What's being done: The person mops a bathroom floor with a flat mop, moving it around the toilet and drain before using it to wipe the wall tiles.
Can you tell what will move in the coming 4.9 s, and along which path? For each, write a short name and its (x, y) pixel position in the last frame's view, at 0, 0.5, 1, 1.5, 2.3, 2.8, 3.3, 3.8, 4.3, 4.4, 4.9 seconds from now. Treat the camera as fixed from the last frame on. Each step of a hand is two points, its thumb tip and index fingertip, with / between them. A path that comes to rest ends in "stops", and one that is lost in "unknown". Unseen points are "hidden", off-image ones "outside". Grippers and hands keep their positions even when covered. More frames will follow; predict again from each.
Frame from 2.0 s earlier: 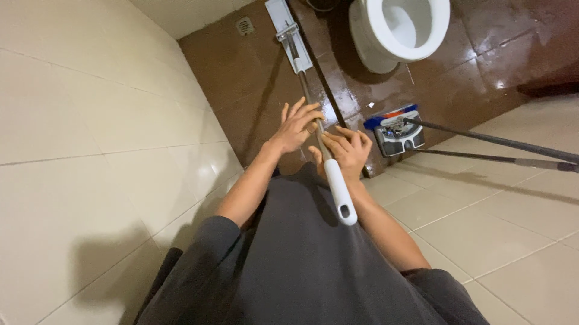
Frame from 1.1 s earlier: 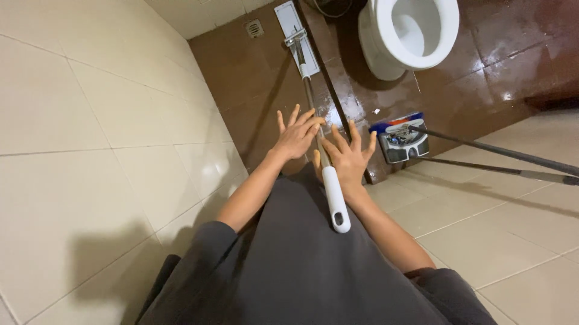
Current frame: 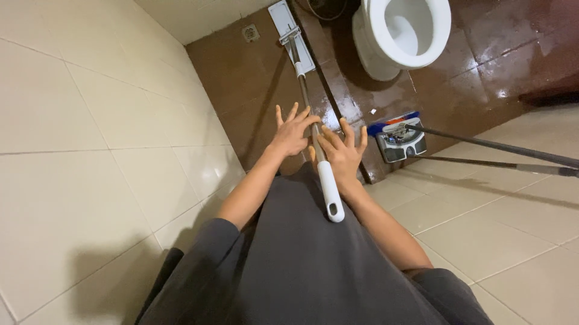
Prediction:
white flat mop with metal handle: (308, 104) (308, 103) (309, 109) (310, 106) (307, 105) (305, 104) (304, 106) (305, 99) (305, 96) (307, 98) (318, 134)
left hand: (303, 141)/(319, 121) (302, 140)/(322, 122) (305, 144)/(320, 127) (310, 135)/(320, 123) (308, 138)/(317, 124) (305, 138)/(317, 123) (302, 143)/(316, 125) (305, 135)/(316, 119) (303, 123)/(317, 111) (303, 126)/(318, 116) (306, 140)/(324, 128)
right hand: (313, 147)/(318, 136) (315, 147)/(318, 134) (314, 153)/(319, 141) (312, 151)/(318, 138) (310, 149)/(315, 138) (308, 152)/(315, 138) (304, 154)/(310, 138) (305, 145)/(311, 132) (306, 144)/(316, 128) (306, 146)/(319, 132) (318, 153)/(325, 148)

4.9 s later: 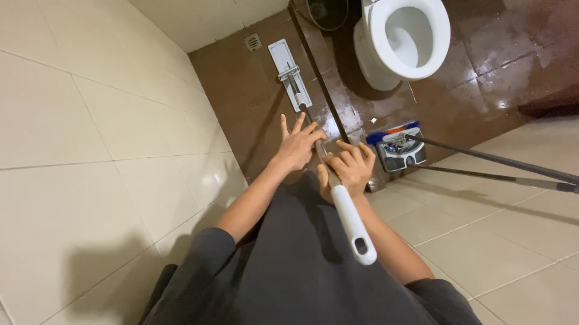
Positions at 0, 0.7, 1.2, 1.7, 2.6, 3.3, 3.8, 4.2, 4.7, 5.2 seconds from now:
white flat mop with metal handle: (318, 144) (307, 118) (320, 144) (318, 158) (284, 144) (287, 157) (280, 149) (283, 154) (277, 156) (268, 148)
left hand: (307, 149)/(324, 138) (305, 141)/(316, 132) (315, 141)/(326, 135) (325, 151)/(322, 147) (293, 161)/(299, 147) (289, 170)/(298, 155) (291, 168)/(295, 153) (290, 169)/(296, 158) (295, 171)/(291, 157) (288, 165)/(284, 154)
right hand: (320, 164)/(326, 158) (311, 171)/(318, 154) (318, 181)/(326, 165) (315, 194)/(323, 177) (306, 188)/(306, 176) (300, 207)/(304, 187) (303, 193)/(301, 180) (298, 217)/(300, 187) (296, 198)/(293, 186) (284, 205)/(282, 180)

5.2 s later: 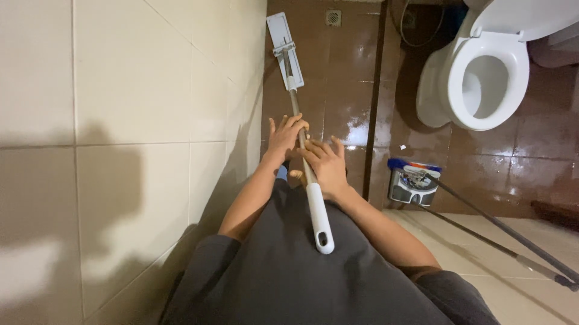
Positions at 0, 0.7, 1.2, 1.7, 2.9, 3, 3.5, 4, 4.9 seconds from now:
white flat mop with metal handle: (297, 114) (308, 137) (294, 116) (295, 125) (289, 115) (290, 115) (290, 110) (288, 109) (298, 138)
right hand: (291, 174)/(300, 149) (307, 160)/(311, 155) (299, 162)/(304, 152) (294, 175)/(300, 157) (294, 166)/(294, 152) (294, 166)/(294, 151) (294, 163)/(293, 147) (287, 162)/(290, 149) (291, 164)/(292, 156)

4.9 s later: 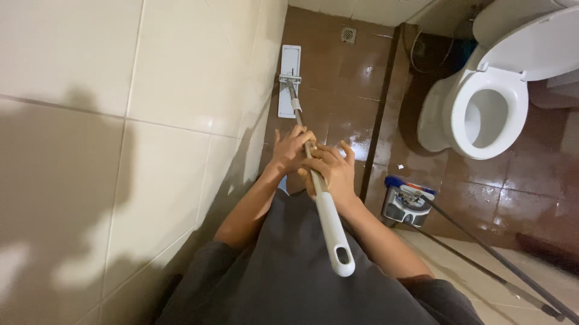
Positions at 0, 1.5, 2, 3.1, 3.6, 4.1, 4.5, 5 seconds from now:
white flat mop with metal handle: (308, 146) (309, 153) (301, 136) (312, 144) (306, 129) (318, 147) (321, 168) (317, 152)
left hand: (315, 154)/(313, 142) (313, 156)/(313, 146) (310, 147)/(309, 139) (319, 154)/(316, 142) (315, 151)/(312, 136) (323, 158)/(322, 143) (325, 165)/(324, 160) (324, 160)/(323, 149)
right hand: (301, 171)/(303, 163) (297, 185)/(308, 171) (302, 167)/(303, 161) (312, 183)/(316, 164) (298, 180)/(305, 160) (301, 185)/(316, 168) (308, 189)/(317, 182) (304, 180)/(309, 173)

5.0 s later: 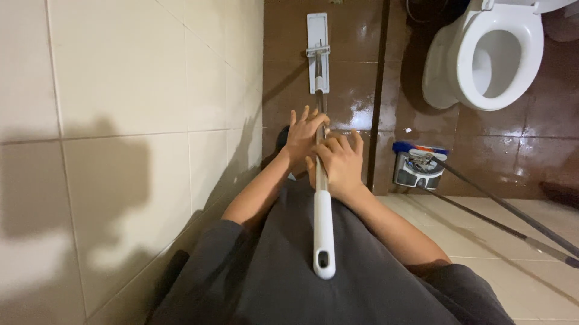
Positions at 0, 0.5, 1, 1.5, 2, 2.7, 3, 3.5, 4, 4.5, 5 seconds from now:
white flat mop with metal handle: (320, 127) (327, 131) (337, 144) (334, 143) (329, 145) (333, 118) (334, 123) (333, 142) (335, 128) (344, 112) (353, 142)
left hand: (330, 135)/(327, 122) (334, 141)/(332, 127) (343, 147)/(340, 137) (341, 144)/(338, 135) (338, 143)/(333, 138) (333, 130)/(338, 112) (336, 132)/(340, 117) (334, 151)/(340, 138) (336, 135)/(341, 124) (347, 121)/(350, 110) (351, 154)/(356, 134)
right hand: (310, 159)/(314, 151) (306, 166)/(323, 154) (323, 166)/(331, 158) (323, 162)/(329, 157) (316, 164)/(320, 160) (320, 146)/(319, 140) (312, 154)/(325, 139) (314, 168)/(323, 161) (319, 154)/(324, 145) (325, 145)/(333, 130) (343, 168)/(349, 157)

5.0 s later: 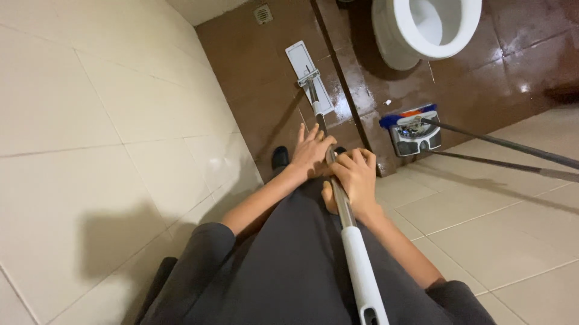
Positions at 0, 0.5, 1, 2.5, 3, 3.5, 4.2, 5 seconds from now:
white flat mop with metal handle: (330, 153) (324, 141) (326, 147) (336, 159) (336, 147) (345, 163) (335, 171) (312, 163)
left hand: (336, 161)/(334, 141) (317, 142)/(327, 129) (318, 154)/(327, 134) (323, 161)/(335, 147) (326, 144)/(338, 133) (329, 151)/(341, 147) (317, 156)/(326, 150) (298, 157)/(305, 146)
right hand: (326, 188)/(329, 175) (323, 172)/(323, 158) (324, 178)/(325, 165) (334, 184)/(335, 173) (326, 179)/(335, 166) (344, 197)/(351, 182) (343, 204)/(346, 190) (317, 196)/(318, 180)

